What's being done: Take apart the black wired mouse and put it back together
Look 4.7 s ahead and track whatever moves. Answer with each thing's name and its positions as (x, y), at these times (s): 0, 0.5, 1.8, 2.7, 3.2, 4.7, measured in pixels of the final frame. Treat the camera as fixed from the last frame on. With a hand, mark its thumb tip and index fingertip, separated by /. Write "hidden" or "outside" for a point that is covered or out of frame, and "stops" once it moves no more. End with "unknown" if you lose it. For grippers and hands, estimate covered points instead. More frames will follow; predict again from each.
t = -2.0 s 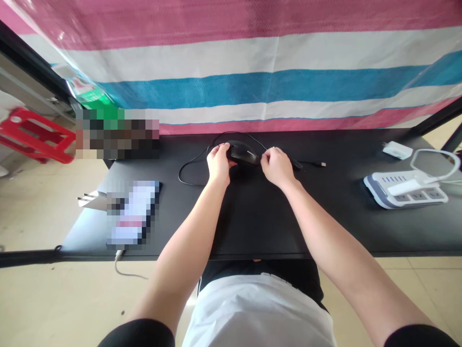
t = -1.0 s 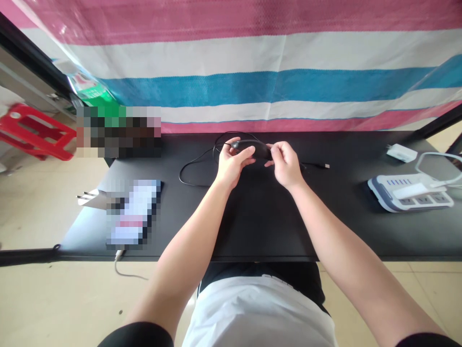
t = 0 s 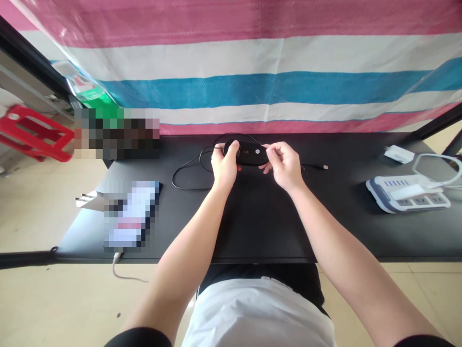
black wired mouse: (248, 153) (246, 155) (248, 154) (246, 147) (238, 146) (231, 145)
left hand: (237, 140)/(231, 149) (234, 142)/(230, 145) (237, 139)/(233, 144) (256, 147)/(252, 154) (243, 143)/(243, 149) (238, 145)/(232, 146)
right hand: (267, 147)/(268, 155) (262, 153)/(265, 160) (264, 154)/(270, 151) (265, 150)/(270, 148) (278, 144)/(277, 148) (283, 154)/(286, 149)

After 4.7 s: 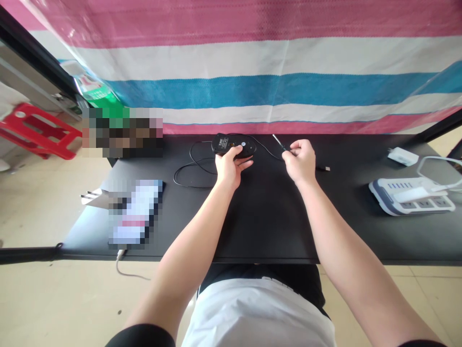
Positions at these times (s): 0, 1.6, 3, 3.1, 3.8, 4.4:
black wired mouse: (235, 146) (235, 145) (242, 148) stops
left hand: (241, 145)/(235, 146) (248, 148)/(241, 149) (252, 152)/(244, 152) (254, 152)/(246, 152) stops
right hand: (285, 154)/(289, 149) (278, 144)/(279, 146) (283, 142)/(287, 145) (282, 143)/(287, 147) (279, 144)/(283, 146) (279, 145)/(282, 143)

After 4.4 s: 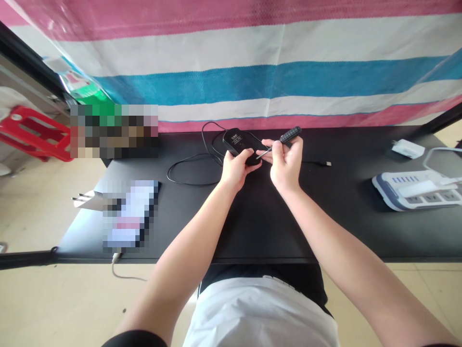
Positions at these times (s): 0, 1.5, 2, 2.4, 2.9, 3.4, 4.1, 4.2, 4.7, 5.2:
right hand: (276, 139)/(280, 137) (280, 142)/(285, 127) (278, 144)/(284, 130) (273, 145)/(282, 135) (273, 145)/(284, 134) (276, 146)/(283, 133) stops

